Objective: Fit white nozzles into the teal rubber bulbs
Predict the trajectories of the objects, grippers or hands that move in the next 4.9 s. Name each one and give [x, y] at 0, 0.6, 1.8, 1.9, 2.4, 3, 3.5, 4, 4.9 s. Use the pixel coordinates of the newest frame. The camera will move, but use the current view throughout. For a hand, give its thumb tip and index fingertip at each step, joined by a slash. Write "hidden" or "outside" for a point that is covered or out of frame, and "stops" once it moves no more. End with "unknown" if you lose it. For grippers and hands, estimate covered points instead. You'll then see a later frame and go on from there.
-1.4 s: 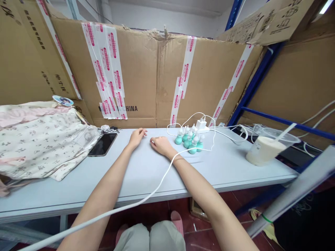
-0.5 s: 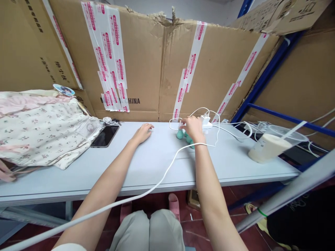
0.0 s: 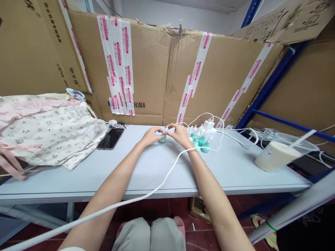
teal rubber bulb: [162, 139] [161, 139] [160, 134] [159, 133] [154, 129] [138, 129] stops
small white nozzle tip: [166, 129] [164, 126] [169, 131] [169, 130] [170, 126] [166, 128] [171, 132] [166, 130] [163, 135]
clear plastic collar: [164, 132] [163, 132] [166, 133] [165, 131] [159, 125] [140, 124] [135, 122] stops
left hand: [165, 136]/[165, 133] [164, 134]/[163, 133] [166, 136]/[165, 135] [165, 134]/[164, 133] [159, 128]/[158, 128] [141, 126]/[138, 127] [138, 124]/[134, 124] [157, 127]/[153, 123] [163, 136]/[163, 138]
right hand: [166, 132]/[166, 128] [180, 123]/[179, 124] [168, 130]/[169, 129] [167, 129]/[169, 129] [169, 126]/[170, 128] [167, 127]/[165, 125] [169, 125]/[168, 125] [165, 127]/[167, 127] [161, 132]/[163, 134]

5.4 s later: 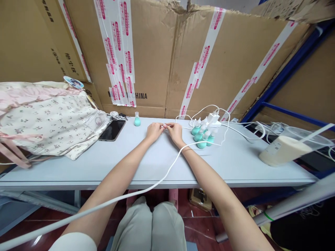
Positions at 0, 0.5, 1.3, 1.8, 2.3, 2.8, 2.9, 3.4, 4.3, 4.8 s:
left hand: [165, 127]/[165, 127] [165, 128]/[165, 128] [164, 128]/[164, 126] [164, 128]/[164, 126] [164, 130]/[164, 127] [159, 127]/[160, 127] [160, 128]/[159, 128] [162, 130]/[161, 128] [164, 126]/[164, 123] [152, 113]/[149, 103]
right hand: [165, 124]/[164, 125] [165, 124]/[165, 126] [166, 124]/[166, 125] [165, 125]/[166, 125] [165, 126]/[167, 125] [172, 129]/[170, 127] [172, 129]/[169, 127] [172, 129]/[170, 127] [168, 126]/[168, 122] [169, 127]/[168, 121]

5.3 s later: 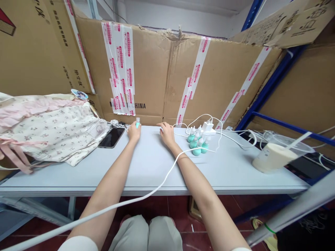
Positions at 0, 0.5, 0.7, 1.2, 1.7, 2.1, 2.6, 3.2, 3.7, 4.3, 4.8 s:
teal rubber bulb: [137, 125] [153, 132] [153, 132] [152, 136] [152, 136] [153, 135] [152, 136] [153, 135] [152, 132] [147, 130] [149, 131]
clear plastic collar: [138, 120] hidden hidden hidden hidden hidden hidden hidden [157, 129] [150, 126] [153, 128]
left hand: [141, 126]/[139, 123] [156, 135]/[157, 134] [155, 135]/[157, 133] [153, 138]/[155, 137] [153, 138]/[155, 136] [153, 139]/[154, 137] [154, 138]/[155, 135] [154, 138]/[155, 136] [156, 134]/[155, 131] [151, 129]/[150, 130] [153, 131]/[151, 132]
right hand: [162, 130]/[157, 125] [158, 130]/[157, 130] [158, 130]/[157, 130] [157, 132]/[156, 133] [157, 134]/[156, 133] [157, 133]/[157, 133] [157, 132]/[156, 132] [158, 131]/[157, 132] [159, 126]/[160, 127] [159, 131]/[159, 133] [160, 132]/[159, 134]

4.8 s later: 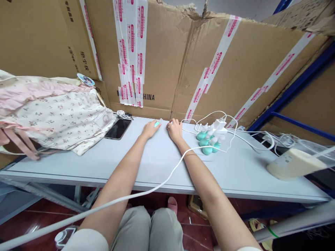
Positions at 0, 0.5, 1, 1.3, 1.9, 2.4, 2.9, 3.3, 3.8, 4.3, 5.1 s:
teal rubber bulb with white nozzle: [202, 135] [202, 135] [202, 135] [202, 135] [202, 135] [202, 135] [202, 135] [202, 135] hidden hidden [143, 114]
left hand: [161, 124]/[158, 125] [162, 125]/[158, 127] [163, 126]/[161, 124] [163, 125]/[161, 123] [162, 121]/[160, 123] [157, 120]/[155, 119] [157, 127]/[155, 119] [157, 127]/[156, 121] [159, 123]/[153, 113] [163, 120]/[160, 112] [147, 110]/[146, 111]
right hand: [168, 126]/[167, 128] [168, 127]/[167, 129] [165, 122]/[165, 122] [162, 121]/[163, 121] [164, 120]/[164, 117] [166, 122]/[167, 118] [163, 125]/[164, 121] [163, 125]/[165, 121] [195, 114]/[194, 112] [200, 121]/[196, 121] [172, 130]/[172, 130]

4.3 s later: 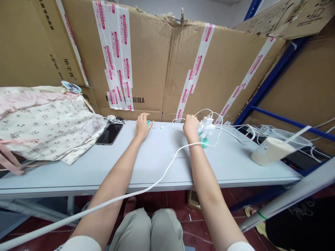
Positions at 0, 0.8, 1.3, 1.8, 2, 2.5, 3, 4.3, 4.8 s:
teal rubber bulb with white nozzle: hidden [134, 117] [134, 119] [135, 120] [135, 120] [136, 120] stops
left hand: [153, 121]/[150, 115] [137, 113]/[136, 114] [137, 117]/[136, 118] [138, 117]/[137, 118] [138, 118]/[137, 118] [139, 118]/[138, 119] stops
right hand: [189, 120]/[185, 120] [164, 131]/[164, 131] [160, 122]/[159, 123] [160, 126]/[159, 127] [160, 127]/[159, 127] [160, 126]/[159, 127] [161, 127]/[160, 128] [162, 124]/[159, 125] [160, 126]/[159, 128]

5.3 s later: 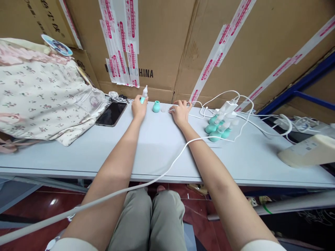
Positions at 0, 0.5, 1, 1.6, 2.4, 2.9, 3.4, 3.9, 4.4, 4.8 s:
teal rubber bulb with white nozzle: [142, 100] [141, 100] [156, 97] [166, 101] [140, 92] [137, 91] [143, 92] [164, 107] [161, 109] [160, 108]
left hand: [147, 98]/[145, 99] [145, 97]/[144, 99] [160, 95]/[159, 93] [171, 102]/[169, 99] [145, 88]/[145, 89] [142, 86]/[141, 87] [147, 89]/[146, 89] [170, 108]/[169, 103] [168, 112]/[167, 109] [167, 110]/[165, 109]
right hand: [171, 110]/[170, 110] [172, 110]/[172, 103] [177, 98]/[175, 95] [180, 98]/[178, 94] [168, 110]/[168, 111] [168, 109]/[168, 110] [171, 105]/[169, 107] [173, 101]/[171, 94] [172, 106]/[169, 104] [176, 102]/[170, 102]

